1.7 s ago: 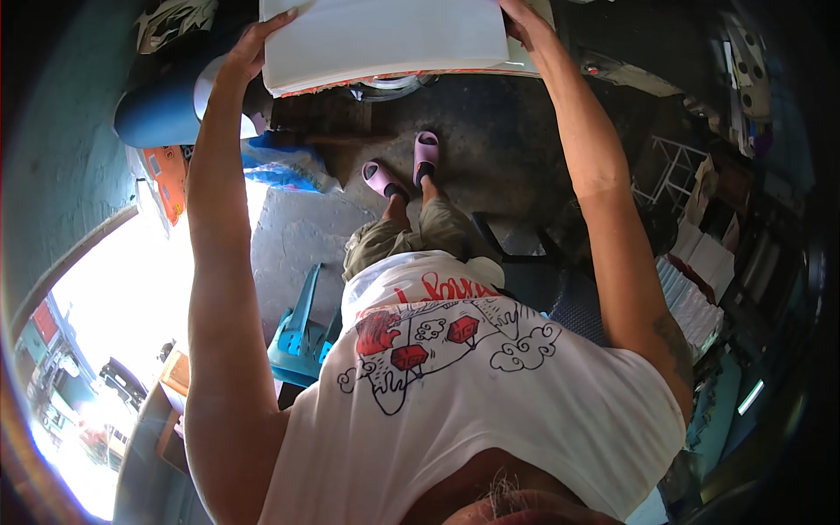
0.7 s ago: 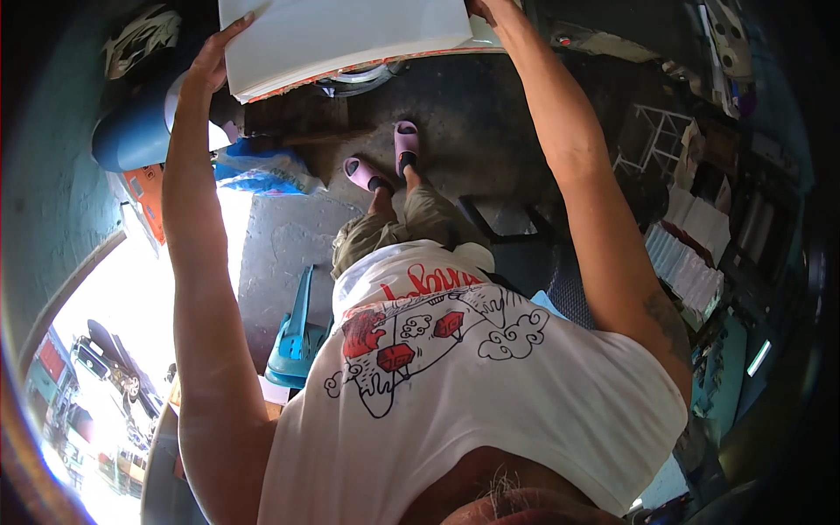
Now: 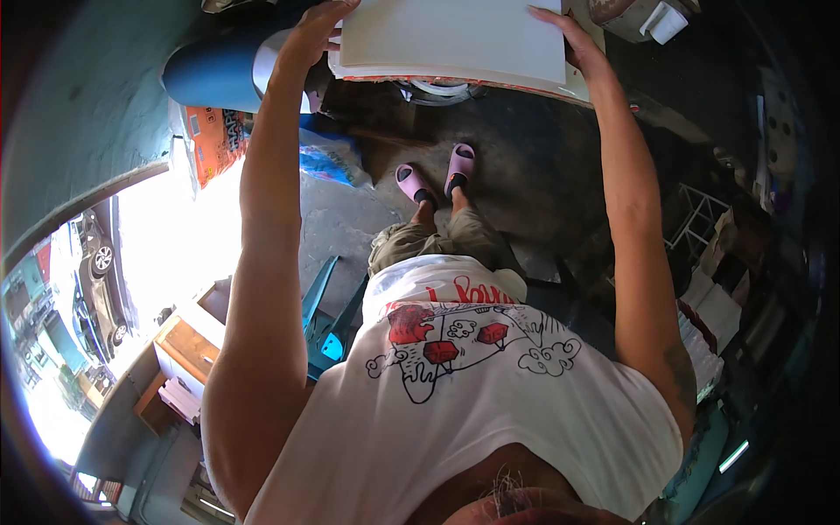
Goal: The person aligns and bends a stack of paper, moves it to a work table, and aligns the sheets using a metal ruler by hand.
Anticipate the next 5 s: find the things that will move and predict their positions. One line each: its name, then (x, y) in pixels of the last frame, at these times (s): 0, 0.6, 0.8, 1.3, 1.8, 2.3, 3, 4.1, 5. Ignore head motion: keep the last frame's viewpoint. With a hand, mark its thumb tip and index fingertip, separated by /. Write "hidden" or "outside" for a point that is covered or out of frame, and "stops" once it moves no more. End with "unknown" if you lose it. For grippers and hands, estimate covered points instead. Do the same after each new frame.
stack of white paper: (453, 31) (455, 18) (457, 18) (446, 11) (448, 21) (450, 22) (478, 17) (482, 18) (463, 22)
left hand: outside/(354, 9) (375, 20)/(359, 15) (381, 20)/(357, 14) (395, 94)/(384, 84) (460, 28)/(430, 69) (459, 25)/(435, 64) (336, 14)/(332, 27) (365, 23)/(356, 25) (348, 13)/(348, 23)
right hand: (531, 11)/(519, 19) (532, 17)/(543, 32) (534, 18)/(551, 34) outside outside outside (575, 92)/(585, 77) (540, 92)/(551, 72) (565, 55)/(547, 54)

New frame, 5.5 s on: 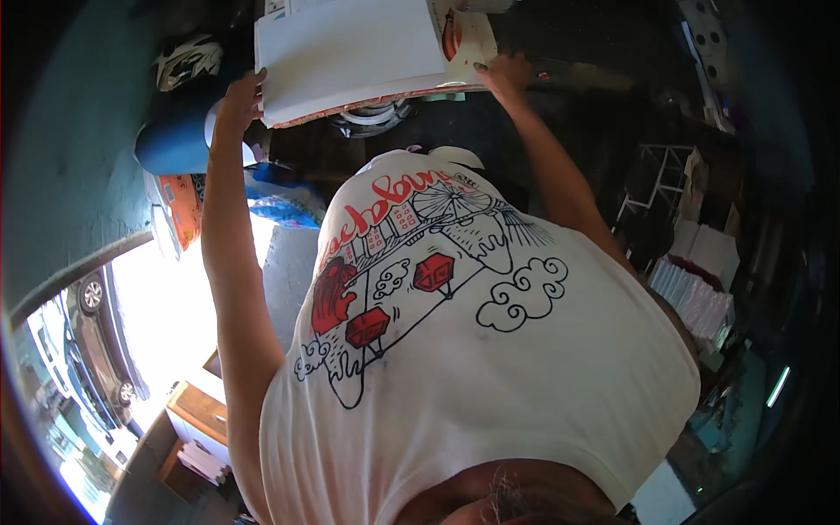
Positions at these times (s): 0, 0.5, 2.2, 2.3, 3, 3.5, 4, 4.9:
right hand: (478, 68)/(499, 61) (499, 71)/(514, 71) unknown

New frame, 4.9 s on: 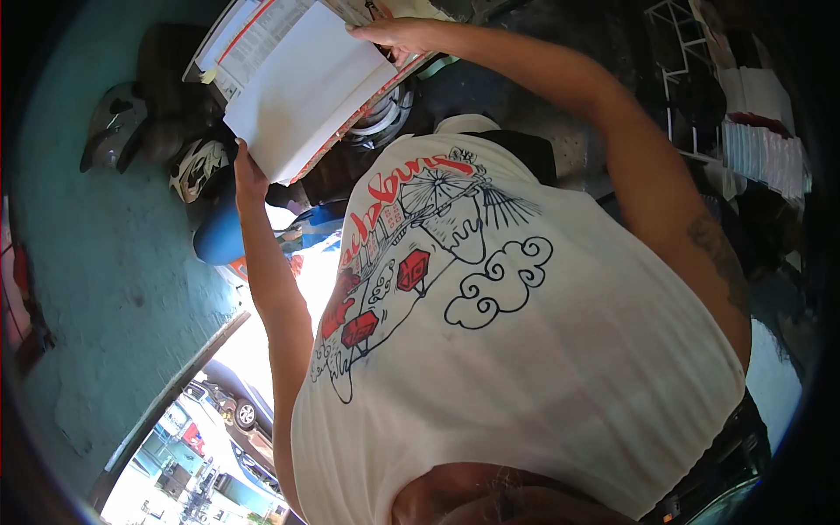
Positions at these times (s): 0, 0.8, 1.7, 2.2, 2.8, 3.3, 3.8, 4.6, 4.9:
long metal ruler: hidden (362, 3) (371, 33) (369, 45) (392, 39) outside outside hidden hidden
left hand: (240, 137)/(259, 129) (239, 138)/(256, 128) (241, 139)/(257, 130) (245, 141)/(260, 132) (255, 141)/(263, 136) (267, 142)/(264, 136) stops
right hand: (343, 33)/(359, 36) (366, 30)/(379, 35) (414, 69)/(417, 64) (387, 7)/outside (433, 74)/(438, 68) outside outside (347, 25)/(351, 20) (340, 26)/(346, 21)

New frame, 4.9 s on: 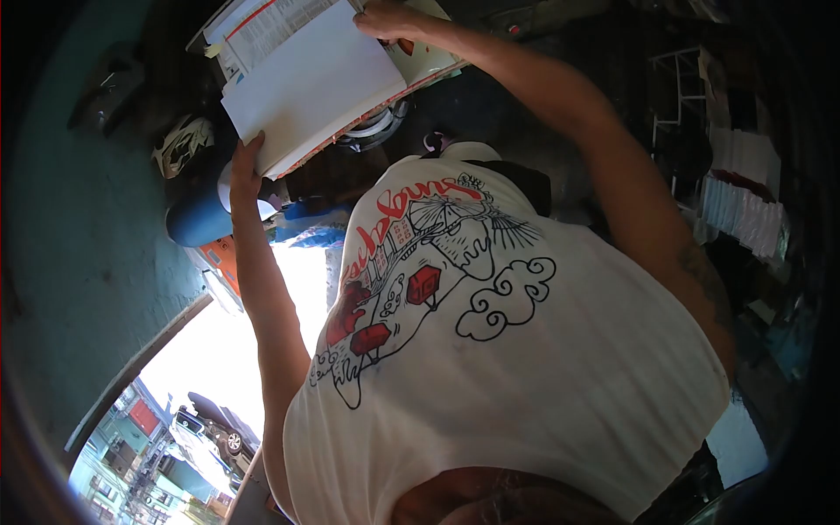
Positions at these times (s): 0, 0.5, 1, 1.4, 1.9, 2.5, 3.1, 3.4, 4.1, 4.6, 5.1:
stack of white paper: (312, 84) (311, 94) (309, 96) (314, 93) (307, 99) (309, 100) (312, 101) (307, 102) (312, 76) (321, 69) (318, 90)
long metal ruler: hidden hidden hidden hidden (390, 31) (393, 45) (413, 54) (412, 57) (394, 51) (390, 49) (434, 80)
left hand: (261, 133)/(256, 124) (253, 133)/(256, 126) (254, 137)/(256, 127) (267, 141)/(257, 125) (260, 150)/(226, 138) (311, 137)/(301, 118) (336, 120)/(322, 101) (380, 94)/(368, 72) (381, 92)/(370, 73) (292, 107)/(286, 82) (280, 112)/(269, 89)
right hand: (361, 29)/(368, 25) (360, 27)/(374, 33) (357, 25)/(360, 35) (339, 17)/(365, 27) (382, 16)/(390, 13) (384, 67)/(403, 54) (387, 75)/(401, 63) (384, 75)/(392, 65) (383, 80)/(395, 70) (385, 83)/(400, 67) (388, 75)/(406, 65)

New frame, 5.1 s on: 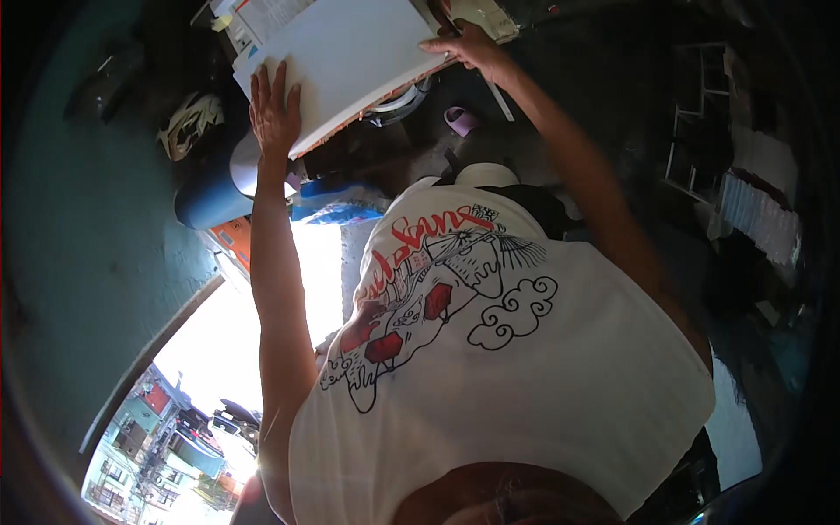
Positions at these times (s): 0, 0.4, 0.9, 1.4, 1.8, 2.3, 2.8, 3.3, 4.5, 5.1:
stack of white paper: (341, 63) (328, 82) (302, 91) (316, 86) (355, 41) (332, 46) (321, 69) (314, 75) (328, 78) (326, 67)
long metal ruler: (470, 55) (445, 51) (402, 49) (424, 55) (448, 73) (452, 79) (439, 74) (405, 22) hidden outside
left hand: (298, 86)/(285, 62) (287, 89)/(276, 70) (279, 156)/(252, 142) (288, 154)/(274, 147) (293, 176)/(276, 174) (286, 158)/(263, 155) (281, 160)/(268, 151) (276, 129)/(271, 124) stops
right hand: (421, 48)/(438, 38) (403, 49)/(432, 50) (382, 59)/(404, 57) (397, 55)/(411, 53) (408, 46)/(420, 47) (413, 40)/(423, 48) (407, 49)/(414, 48) (405, 44)/(424, 46) (423, 37)/(429, 52) (425, 7)/(423, 17)

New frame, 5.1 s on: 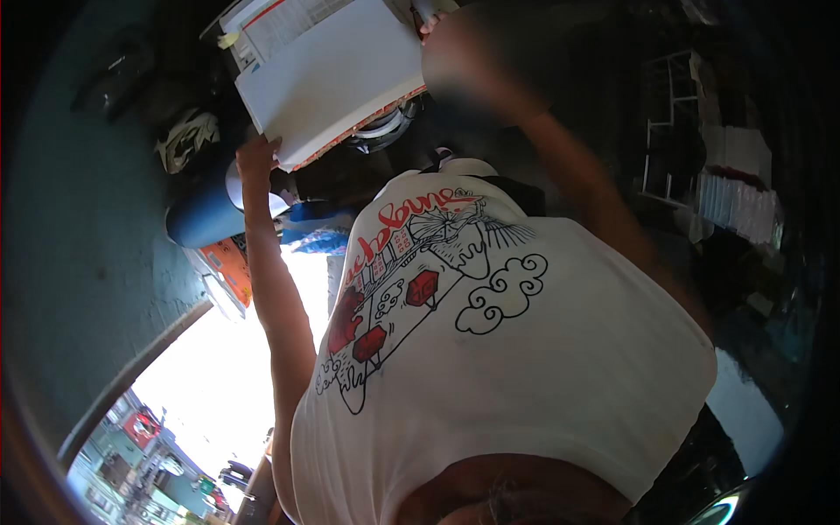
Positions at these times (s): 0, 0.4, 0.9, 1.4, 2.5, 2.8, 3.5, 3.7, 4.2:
long metal ruler: (423, 13) outside outside (420, 15) (418, 26) (418, 22) (366, 33) (348, 39) (339, 98)
left hand: (277, 138)/(275, 134) (278, 138)/(273, 133) (278, 138)/(273, 132) (277, 139)/(275, 135) (277, 140)/(274, 134) (278, 138)/(263, 123) (279, 139)/(270, 118) stops
right hand: (428, 25)/(425, 35) (464, 60)/(472, 58) (439, 27)/(455, 33) (415, 39)/(430, 42) (415, 35)/(431, 39) (408, 36)/(428, 38) (392, 13)/(414, 16) (362, 62)/(385, 65) (352, 96)/(351, 81)

